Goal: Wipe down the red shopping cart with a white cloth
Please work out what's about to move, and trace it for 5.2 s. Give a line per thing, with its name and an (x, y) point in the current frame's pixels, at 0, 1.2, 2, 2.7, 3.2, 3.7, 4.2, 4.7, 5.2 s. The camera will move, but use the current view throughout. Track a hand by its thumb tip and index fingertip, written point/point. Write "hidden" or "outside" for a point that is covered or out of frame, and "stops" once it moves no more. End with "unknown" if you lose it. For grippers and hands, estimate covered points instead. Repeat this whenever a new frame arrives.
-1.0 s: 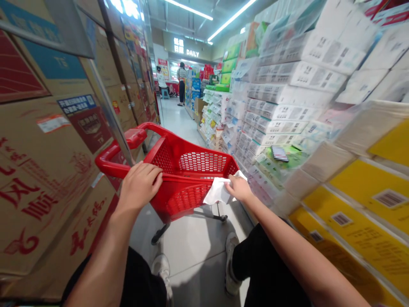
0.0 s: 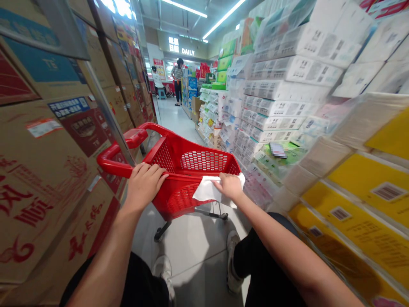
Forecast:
white cloth: (215, 188) (224, 184) (218, 186) (209, 188) (206, 183) (218, 186) (184, 187) (221, 184) (181, 186)
right hand: (213, 181)/(221, 180) (225, 178)/(228, 179) (215, 175)/(219, 178) (204, 179)/(208, 180) (194, 172)/(198, 175) (219, 176)/(220, 180) (176, 172)/(180, 176) (223, 173)/(226, 178) (177, 175)/(182, 175)

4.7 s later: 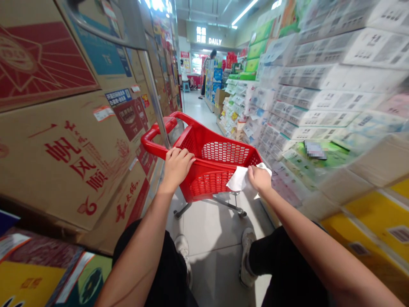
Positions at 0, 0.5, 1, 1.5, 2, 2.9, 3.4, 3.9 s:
red shopping cart: (204, 158) (208, 155) (207, 156) (203, 156) (211, 156) (215, 155) (212, 155) (208, 155)
white cloth: (245, 178) (207, 174) (238, 172) (218, 175) (239, 184) (220, 193) (221, 190) (224, 193)
left hand: (194, 159)/(195, 157) (195, 158)/(195, 157) (197, 154)/(197, 153) (187, 155)/(187, 155) (190, 147)/(188, 150) (200, 160)/(200, 147) unknown
right hand: (249, 167)/(251, 173) (205, 164)/(209, 165) (237, 162)/(242, 166) (214, 165)/(221, 166) (240, 178)/(246, 179) (222, 192)/(230, 187) (207, 194)/(210, 190) (225, 190)/(231, 187)

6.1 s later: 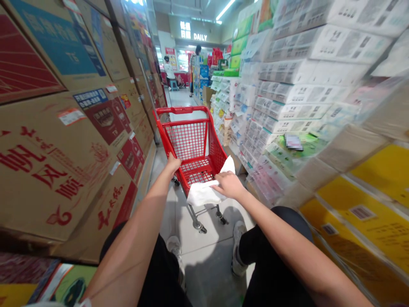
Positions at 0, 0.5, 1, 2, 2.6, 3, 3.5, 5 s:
red shopping cart: hidden (199, 151) (200, 155) (200, 160) (204, 161) (206, 161) (202, 164) (200, 163)
white cloth: (209, 188) (199, 194) (206, 194) (216, 199) (210, 202) (216, 197) (218, 184) (228, 162)
right hand: (211, 186)/(217, 182) (183, 196)/(188, 191) (201, 196)/(208, 191) (221, 199)/(223, 185) (212, 202)/(214, 199) (215, 188)/(218, 187) (215, 174)/(217, 176) (224, 155)/(225, 158)

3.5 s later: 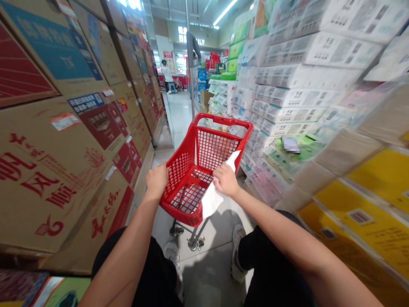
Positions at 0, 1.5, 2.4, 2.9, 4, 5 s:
red shopping cart: (200, 169) (198, 168) (197, 169) (193, 173) stops
white cloth: (216, 189) (226, 167) (222, 176) (230, 170) (219, 173) (209, 185)
left hand: (169, 169)/(166, 165) (168, 167)/(167, 165) (164, 168)/(164, 166) (159, 170)/(160, 166) (160, 169)/(159, 167) (157, 169)/(155, 167)
right hand: (212, 179)/(215, 181) (222, 160)/(223, 163) (217, 168)/(219, 171) (221, 163)/(225, 166) (212, 167)/(214, 169) (203, 178)/(207, 179)

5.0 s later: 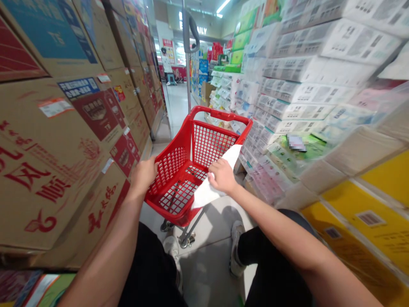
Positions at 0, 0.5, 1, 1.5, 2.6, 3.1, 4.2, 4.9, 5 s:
white cloth: (213, 182) (228, 168) (180, 212) (219, 168) (205, 187) (194, 198) (229, 158) (179, 208) (183, 211)
right hand: (208, 174)/(211, 175) (220, 161)/(224, 161) (178, 218)/(184, 212) (213, 161)/(216, 164) (203, 178)/(207, 178) (192, 192)/(198, 191) (223, 150)/(226, 152) (172, 217)/(180, 211) (182, 204)/(191, 199)

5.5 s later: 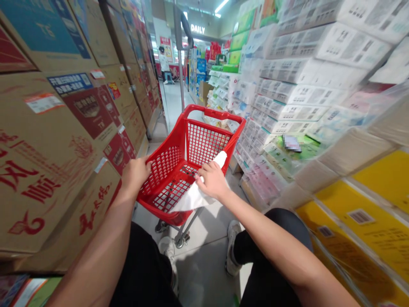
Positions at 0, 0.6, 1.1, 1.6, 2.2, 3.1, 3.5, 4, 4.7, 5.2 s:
red shopping cart: (189, 163) (191, 163) (193, 161) (194, 162) (192, 158) (197, 162) (201, 161) (193, 161) (182, 162) (180, 165)
white cloth: (198, 189) (211, 176) (189, 209) (192, 194) (185, 183) (213, 173) (230, 169) (223, 169) (229, 160) (218, 170)
left hand: (152, 162)/(150, 158) (155, 161)/(154, 158) (156, 163)/(154, 160) (159, 161)/(154, 151) (161, 167)/(162, 169) unknown
right hand: (195, 177)/(199, 178) (209, 166)/(210, 168) (191, 198)/(198, 194) (191, 182)/(198, 180) (181, 171)/(191, 170) (205, 164)/(216, 164) (215, 169)/(223, 162) (212, 166)/(222, 159) (237, 154)/(238, 151) (226, 161)/(232, 158)

